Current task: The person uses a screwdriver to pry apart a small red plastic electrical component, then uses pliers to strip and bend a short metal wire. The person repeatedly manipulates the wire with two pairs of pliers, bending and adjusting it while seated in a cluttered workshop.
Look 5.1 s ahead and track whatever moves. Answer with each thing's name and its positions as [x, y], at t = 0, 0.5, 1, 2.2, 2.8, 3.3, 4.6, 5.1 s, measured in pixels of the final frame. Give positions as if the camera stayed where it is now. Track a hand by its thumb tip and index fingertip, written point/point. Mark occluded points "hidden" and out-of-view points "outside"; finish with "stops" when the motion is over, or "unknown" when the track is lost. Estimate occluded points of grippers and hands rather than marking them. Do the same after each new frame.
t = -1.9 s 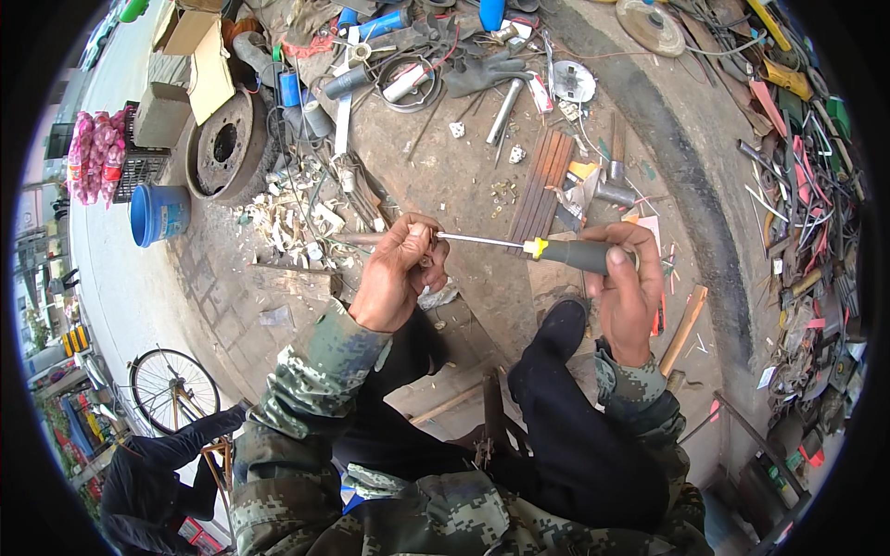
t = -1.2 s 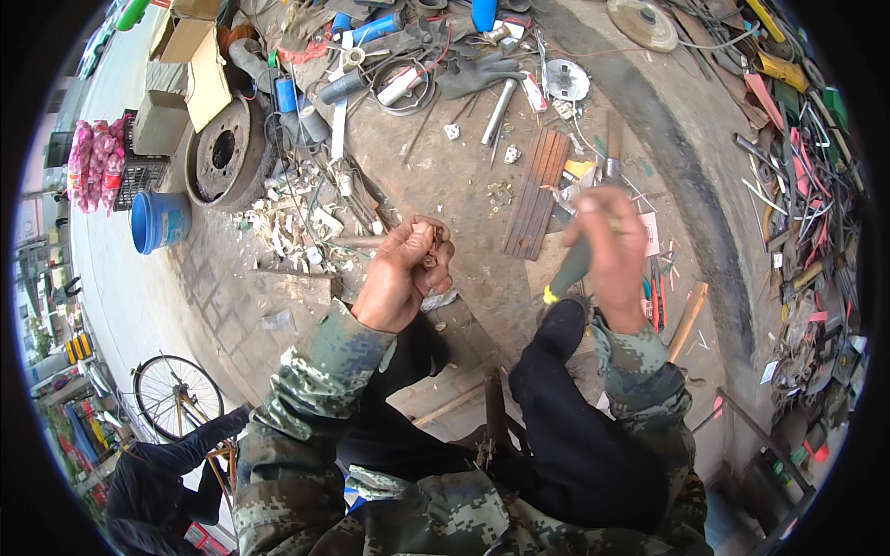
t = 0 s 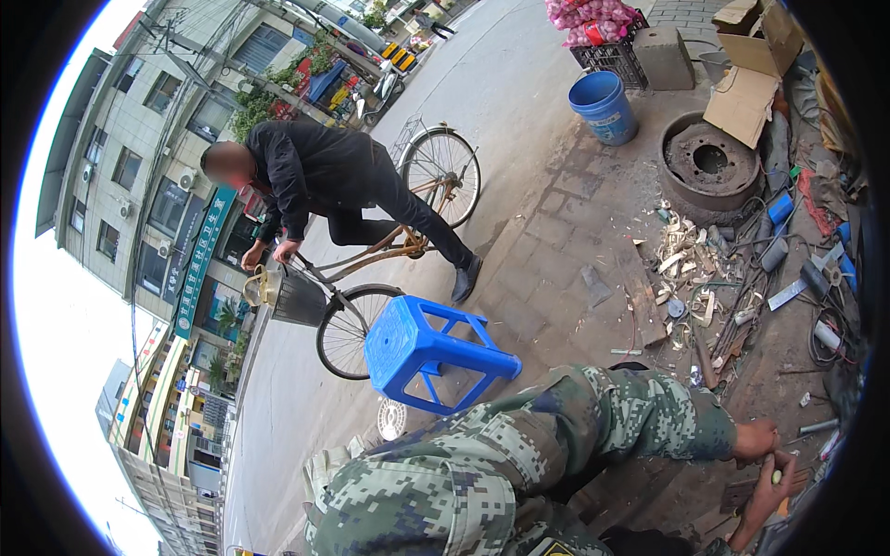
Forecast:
screwdriver with dark green and yellow handle: [776, 477] [754, 515] outside [775, 510] [761, 526] [757, 519] [705, 486] [700, 482]
small red plastic electrical component: hidden [758, 445] hidden [766, 447] [761, 458] [759, 457] [767, 414] [764, 402]
left hand: [773, 442]/[769, 449] [775, 435]/[769, 445] [778, 439]/[772, 444] [777, 432]/[779, 443] [776, 437]/[776, 452] [774, 439]/[772, 458] [783, 402]/[783, 406] [789, 362]/[768, 395]

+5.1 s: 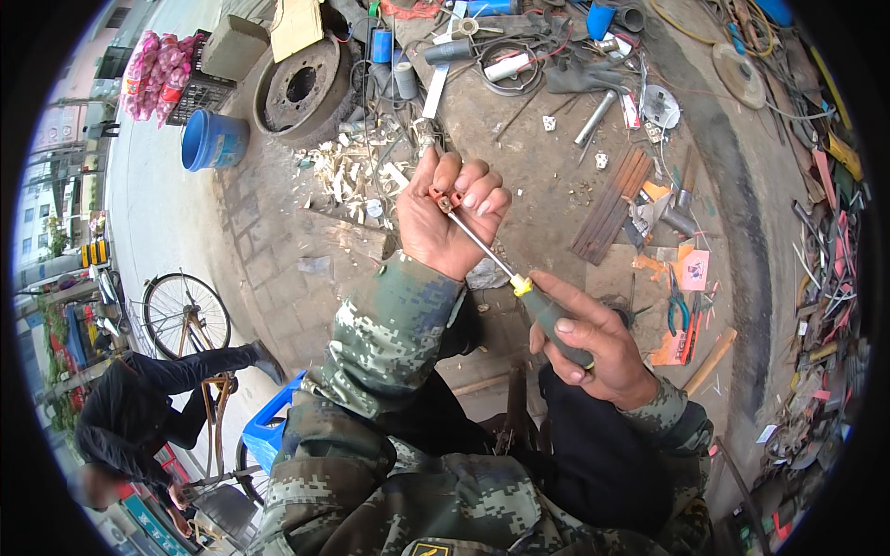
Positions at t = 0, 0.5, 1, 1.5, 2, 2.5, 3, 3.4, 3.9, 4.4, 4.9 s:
screwdriver with dark green and yellow handle: [524, 289] [511, 314] [494, 299] [539, 285] [554, 329] [557, 344] [555, 368] [558, 378] [554, 379] [551, 374] [546, 373]
small red plastic electrical component: [446, 199] [424, 219] [408, 211] [460, 194] [459, 243] [462, 309] [455, 319] [465, 308] [458, 316] stops
left hand: [430, 144]/[436, 193] [394, 164]/[410, 214] [372, 161]/[395, 205] [435, 170]/[474, 184] [448, 238]/[467, 240] [462, 273]/[477, 294] [490, 338]/[467, 330] [488, 313]/[463, 317] [472, 320]/[455, 319] [468, 325]/[454, 322] [466, 325]/[453, 322]
right hand: [563, 324]/[535, 276] [541, 351]/[516, 299] [530, 330]/[496, 290] [596, 319]/[539, 280] [601, 357]/[570, 321] [595, 363]/[570, 331] [586, 385]/[558, 354] [576, 396]/[555, 354] [568, 400]/[549, 356] [573, 395]/[548, 355] [567, 391]/[544, 352]

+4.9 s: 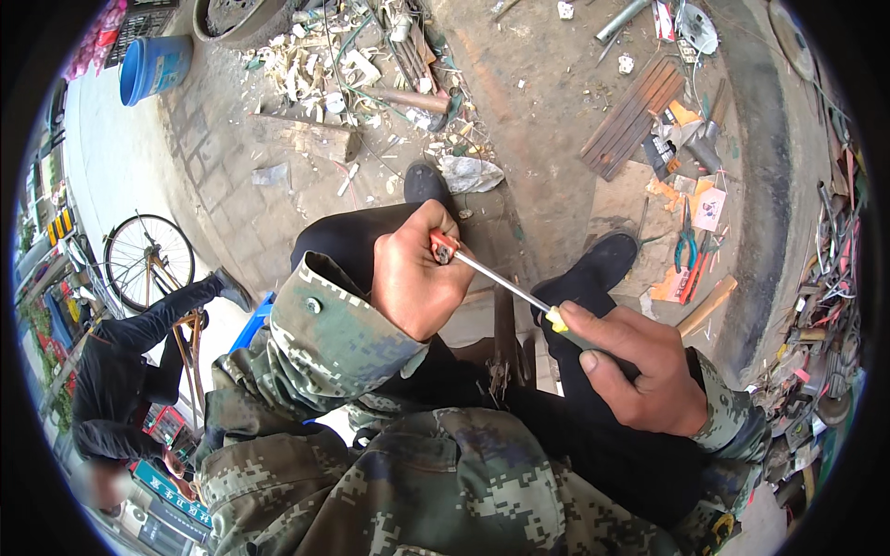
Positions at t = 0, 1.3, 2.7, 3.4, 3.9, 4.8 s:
screwdriver with dark green and yellow handle: [559, 320] [659, 230] stops
small red plastic electrical component: [444, 246] [603, 142] [555, 196] [555, 169] [544, 137] [547, 106]
left hand: [458, 253]/[442, 252] [602, 150]/[605, 145] [552, 157]/[560, 204] [545, 188]/[554, 156] [534, 148]/[543, 123] [548, 123]/[543, 87]
right hand: [593, 357]/[570, 306] [654, 253]/[669, 247] [574, 216]/[572, 192] [568, 184]/[566, 173] [645, 151]/[645, 141] [728, 157]/[725, 131]

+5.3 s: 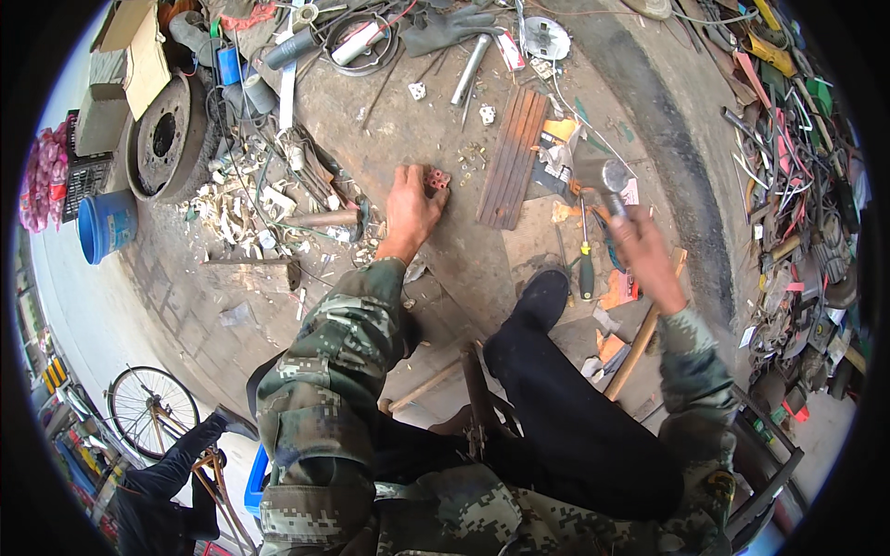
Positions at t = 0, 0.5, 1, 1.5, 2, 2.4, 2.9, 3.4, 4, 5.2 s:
small red plastic electrical component: [438, 179] [439, 177] [440, 177] [441, 176] [440, 180] [411, 194] [365, 238] hidden hidden [423, 334]
metal-headed hammer: [616, 195] [473, 184] [469, 181] [469, 175] [476, 173] [543, 197] [577, 212] stops
small metal wire piece: hidden hidden hidden hidden hidden hidden hidden [374, 242] [366, 243] [456, 224]
left hand: [444, 189]/[427, 169] [444, 189]/[432, 169] [442, 192]/[428, 172] [446, 188]/[427, 169] [447, 190]/[427, 170] [419, 204]/[400, 185] [383, 237]/[370, 232] [388, 245]/[373, 229] [385, 249]/[369, 232] [434, 211]/[453, 222]
right hand: [609, 219]/[612, 220] [477, 207]/[495, 204] [480, 207]/[499, 206] [481, 203]/[500, 198] [483, 202]/[504, 200] [540, 223]/[543, 234] [568, 232]/[571, 248] [485, 185]/[486, 173] [456, 178]/[458, 165] [473, 225]/[457, 217]

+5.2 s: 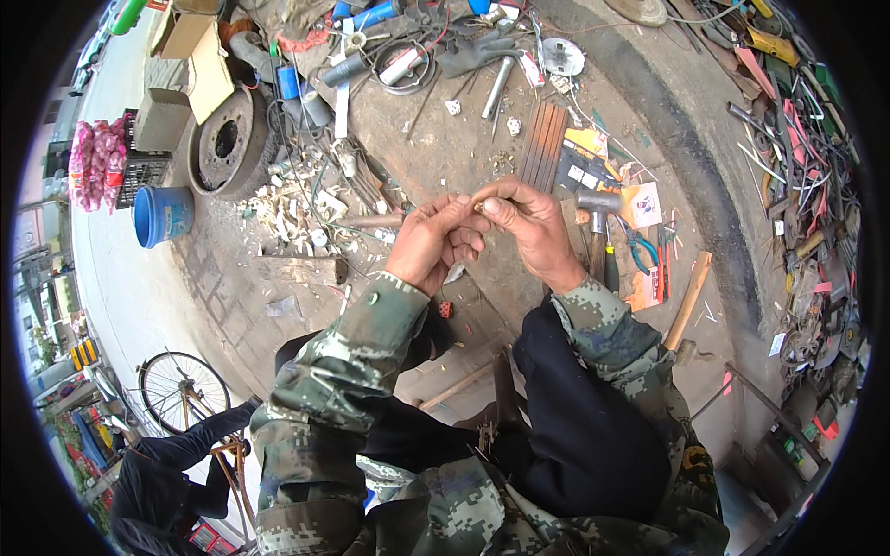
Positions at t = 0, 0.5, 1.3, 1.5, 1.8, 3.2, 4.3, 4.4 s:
small metal wire piece: [477, 207] [474, 220] [492, 210] [507, 194] [513, 187] [520, 198] [518, 191] [520, 190]
left hand: [460, 197]/[476, 208] [455, 211]/[466, 223] [483, 206]/[485, 220] [499, 191]/[504, 204] [500, 183]/[508, 192] [514, 194]/[514, 198] stops
right hand: [488, 204]/[476, 199] [488, 221]/[479, 210] [513, 211]/[514, 211] [515, 193]/[514, 192] [521, 188]/[523, 184] [528, 194]/[528, 197] [530, 188]/[529, 195] [531, 188]/[530, 195]

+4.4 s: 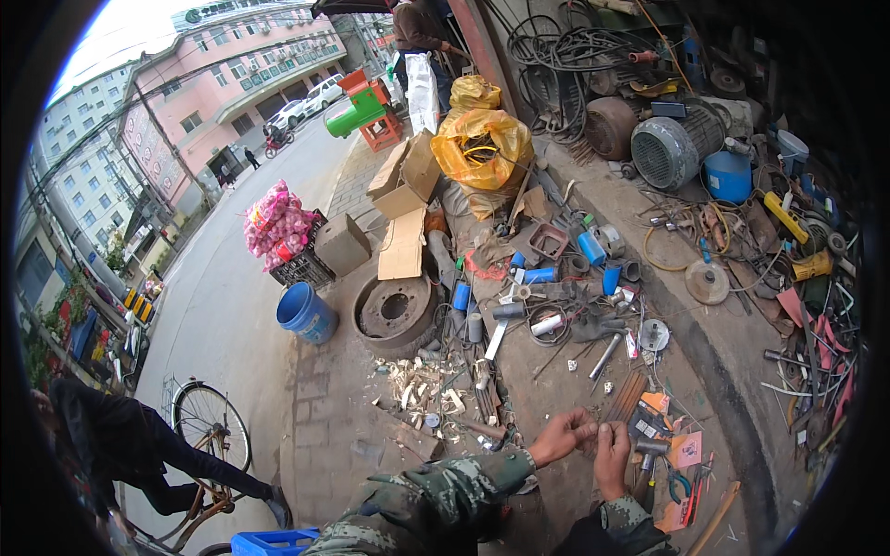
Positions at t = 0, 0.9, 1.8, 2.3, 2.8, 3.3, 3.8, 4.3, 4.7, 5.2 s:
teal-handled pliers: [677, 482] [677, 482] [677, 482] [677, 482] [677, 482] [677, 482] [677, 482] [646, 462] [601, 445] [601, 447]
small metal wire piece: [598, 427] hidden [571, 409] [580, 414] [580, 420] [578, 429] [581, 419] [583, 414] [583, 413] [580, 421]
left hand: [595, 425]/[594, 429] [598, 420]/[592, 419] [564, 404]/[568, 410] [577, 412]/[575, 412] [576, 418]/[576, 418] [576, 427]/[577, 427] [574, 418]/[580, 416] [576, 412]/[582, 411] [577, 411]/[581, 410] [575, 416]/[576, 415]
right hand: [605, 426]/[603, 431] [622, 411]/[618, 410] [578, 409]/[576, 407] [583, 419]/[587, 414] [583, 422]/[586, 421] [595, 447]/[598, 444] [671, 492]/[683, 477] [640, 464]/[648, 453] [606, 458]/[612, 438] [610, 457]/[615, 441]

